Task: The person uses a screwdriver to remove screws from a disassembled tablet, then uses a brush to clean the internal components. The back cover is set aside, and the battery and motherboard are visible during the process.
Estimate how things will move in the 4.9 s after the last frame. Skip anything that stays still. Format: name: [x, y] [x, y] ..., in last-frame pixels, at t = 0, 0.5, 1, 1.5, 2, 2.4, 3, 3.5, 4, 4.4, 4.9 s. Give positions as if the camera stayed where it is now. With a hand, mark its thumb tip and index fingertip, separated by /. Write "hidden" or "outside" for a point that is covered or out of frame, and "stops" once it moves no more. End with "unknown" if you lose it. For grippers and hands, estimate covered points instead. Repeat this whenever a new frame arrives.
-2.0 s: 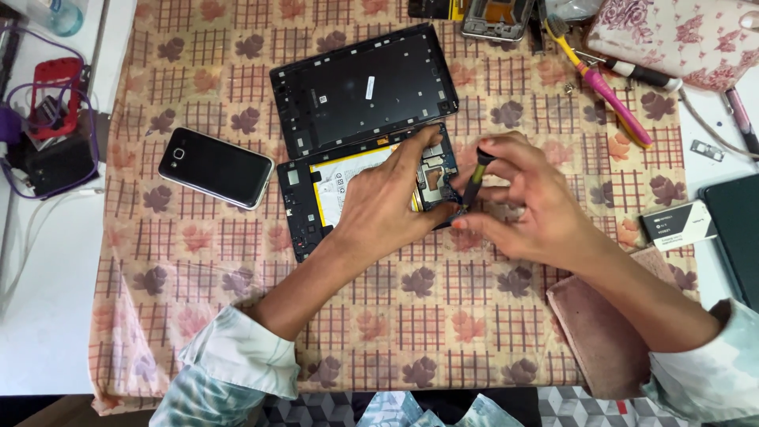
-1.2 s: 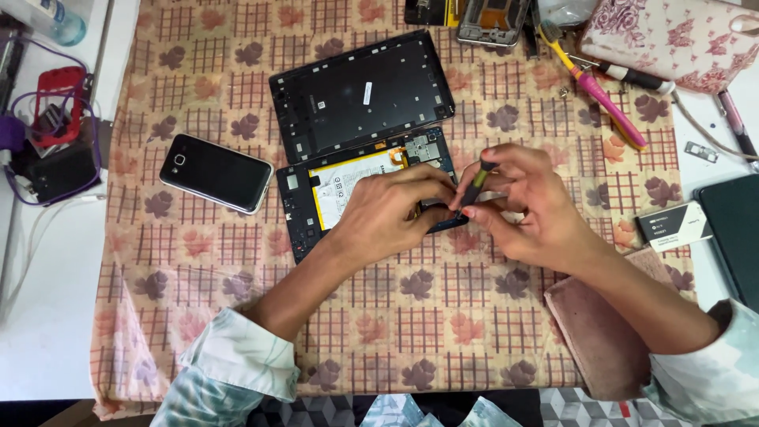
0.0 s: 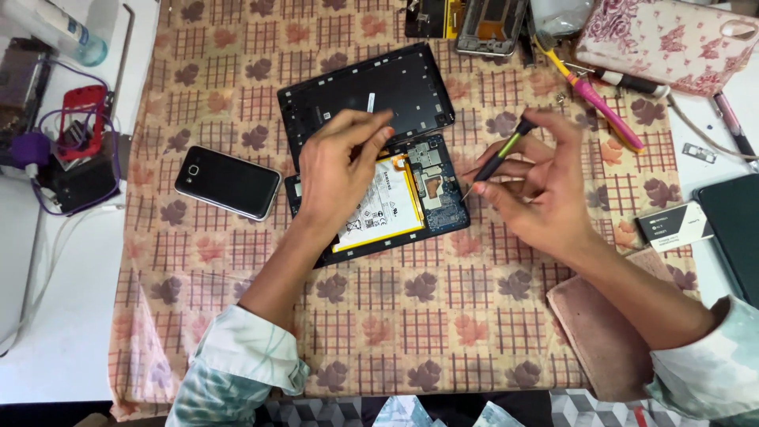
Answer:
black and green screwdriver: [498, 158] [513, 147] [509, 145] [501, 147] [499, 139] [486, 132] [485, 135] [457, 150] [453, 150] [458, 139] [460, 139]
metal shield bracket: [426, 158] [426, 158] [429, 159] [435, 176] [435, 173] [432, 167] [432, 167] hidden hidden hidden hidden
blue tablet motherboard: [436, 190] [436, 190] [433, 188] [437, 205] [438, 204] [439, 196] stops
left hand: [385, 132]/[386, 116] [435, 195]/[417, 150] [456, 230]/[417, 147] [462, 254]/[426, 154] [450, 254]/[421, 146] [449, 252]/[416, 145] [456, 235]/[420, 140] [456, 235]/[419, 145] [460, 237]/[422, 143] [458, 238]/[416, 141] [459, 237]/[416, 139]
right hand: [485, 183]/[527, 116] [499, 161]/[556, 120] [501, 161]/[551, 118] [495, 164]/[539, 117] [492, 154]/[543, 100] [466, 151]/[526, 83] [471, 154]/[512, 100] [447, 169]/[470, 124] [447, 169]/[457, 123] [446, 164]/[468, 108] [456, 163]/[468, 102]

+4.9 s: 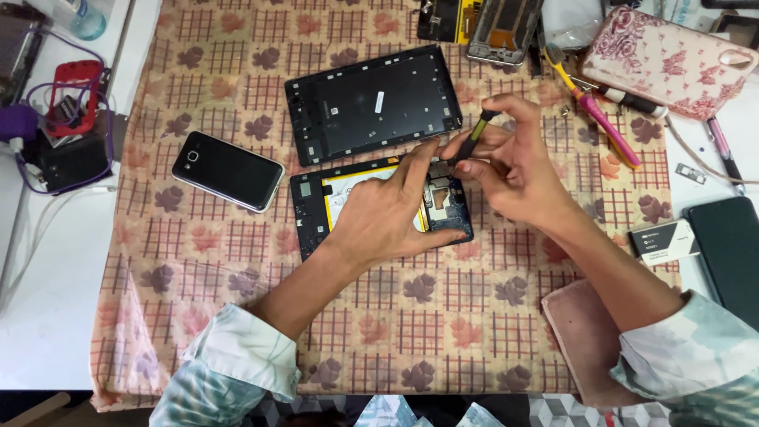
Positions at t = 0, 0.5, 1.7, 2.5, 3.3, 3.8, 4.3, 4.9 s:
left hand: [462, 239]/[426, 140] [457, 225]/[428, 135] [454, 224]/[437, 134] [451, 223]/[432, 130] [455, 223]/[428, 127] [457, 223]/[433, 126] [453, 219]/[433, 127] [446, 199]/[440, 125]
right hand: [464, 167]/[481, 107] [468, 171]/[493, 104] [458, 169]/[477, 114] [456, 164]/[501, 119] [459, 167]/[486, 111] [465, 157]/[489, 98] [467, 165]/[487, 108] [459, 158]/[479, 98]

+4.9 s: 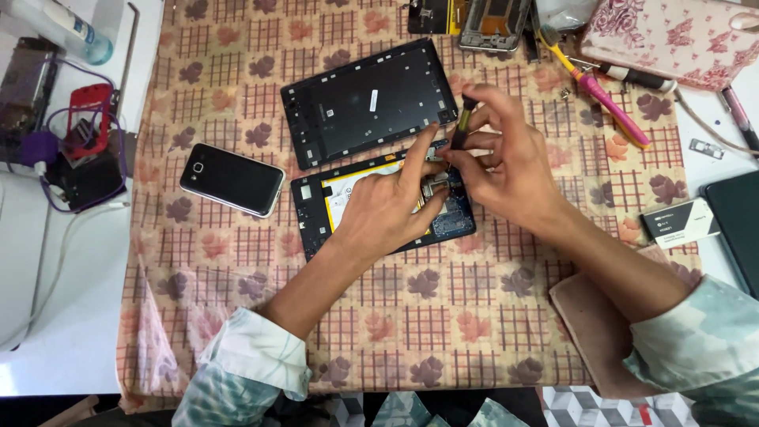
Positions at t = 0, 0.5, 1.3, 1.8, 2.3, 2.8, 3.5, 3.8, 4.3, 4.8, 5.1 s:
black and green screwdriver: [459, 132] [472, 127] [515, 100] [509, 105] [504, 108] [502, 109] [495, 114] [499, 113] [482, 131] [491, 117] [495, 116]
left hand: [443, 193]/[430, 119] [427, 176]/[434, 113] [433, 172]/[465, 132] [434, 183]/[466, 141] [433, 175]/[460, 130] [424, 183]/[445, 123] [440, 180]/[448, 143] [438, 176]/[447, 142] [441, 176]/[451, 164] [440, 171]/[444, 157] [444, 172]/[441, 158]
right hand: [454, 152]/[467, 90] [473, 154]/[492, 80] [504, 132]/[553, 56] [503, 133]/[548, 65] [490, 133]/[537, 68] [491, 133]/[537, 70] [476, 138]/[529, 81] [480, 138]/[533, 85] [476, 146]/[506, 100] [475, 145]/[521, 80] [476, 145]/[525, 81]

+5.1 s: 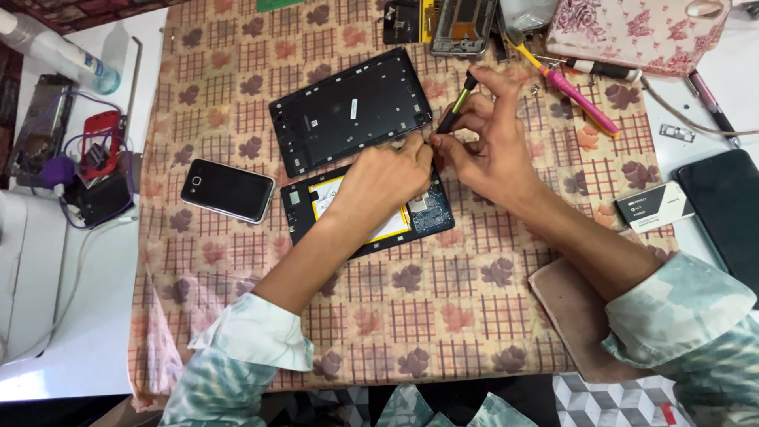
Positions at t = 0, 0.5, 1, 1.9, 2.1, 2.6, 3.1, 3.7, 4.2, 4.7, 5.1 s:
black and green screwdriver: [454, 109] [452, 112] [454, 113] [470, 170] [469, 176] [463, 183] [461, 179] [449, 238] [437, 233] [419, 248] [416, 240]
left hand: [416, 166]/[413, 153] [414, 166]/[412, 158] [419, 160]/[408, 159] [396, 193]/[388, 128] [382, 182]/[384, 127] [376, 173]/[382, 133] stops
right hand: [442, 138]/[475, 73] [439, 136]/[476, 72] [441, 138]/[474, 71] [431, 167]/[455, 167] [430, 170]/[440, 177] [425, 194]/[421, 182] [423, 184]/[420, 174] [408, 225]/[418, 204] [401, 250]/[409, 200] [402, 250]/[410, 223] [423, 246]/[409, 225]

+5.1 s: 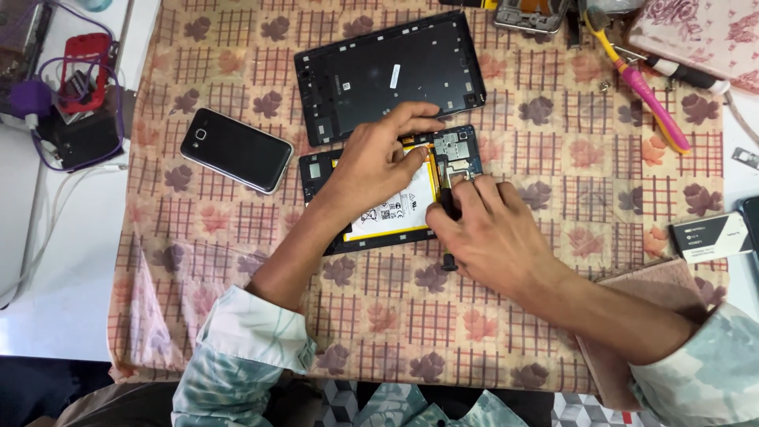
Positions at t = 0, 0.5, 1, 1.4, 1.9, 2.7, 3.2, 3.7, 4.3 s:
black and green screwdriver: [449, 231] [470, 228] [476, 233] [470, 210] [576, 127] [513, 159] [512, 159] [512, 159] [515, 172]
metal shield bracket: [452, 147] [452, 147] [452, 147] [459, 149] [513, 123] stops
left hand: [419, 154]/[431, 109] [418, 155]/[430, 109] [417, 154]/[430, 109] [417, 157]/[431, 110] [408, 157]/[435, 117] [424, 170]/[439, 122] [425, 170]/[439, 124] [424, 168]/[441, 148] [418, 173]/[429, 171]
right hand: [456, 238]/[445, 214] [454, 227]/[455, 224] [454, 224]/[455, 213] [450, 207]/[459, 197] [547, 100]/[556, 112] [500, 148]/[480, 154] [502, 147]/[479, 155] [502, 144]/[480, 157] [505, 157]/[481, 167]

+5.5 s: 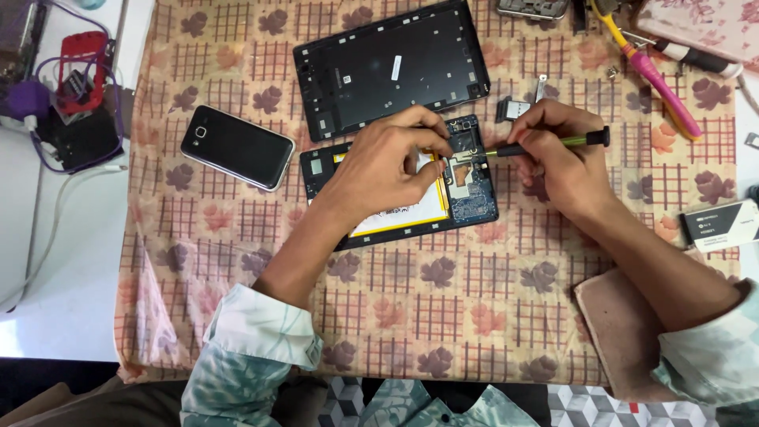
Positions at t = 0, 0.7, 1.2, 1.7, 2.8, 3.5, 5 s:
black and green screwdriver: [540, 146] [553, 140] [544, 114] [547, 110] [596, 65] [566, 98] [566, 98]
blue tablet motherboard: [465, 172] [465, 172] [465, 172] [465, 172] [446, 169] [403, 195] [414, 194]
pink and yellow toothbrush: [646, 69] [646, 69] [646, 69] [646, 69] [646, 69] [653, 54] [499, 159]
left hand: [440, 169]/[446, 159] [431, 168]/[438, 157] [435, 170]/[439, 155] [436, 171]/[439, 157] [433, 176]/[438, 153] [393, 187]/[404, 162] [436, 169]/[429, 156]
right hand: [529, 133]/[516, 143] [519, 132]/[508, 135] [529, 124]/[522, 125] [530, 119]/[522, 121] [578, 87]/[560, 111] [682, 79]/[681, 62] [528, 224]/[529, 166]

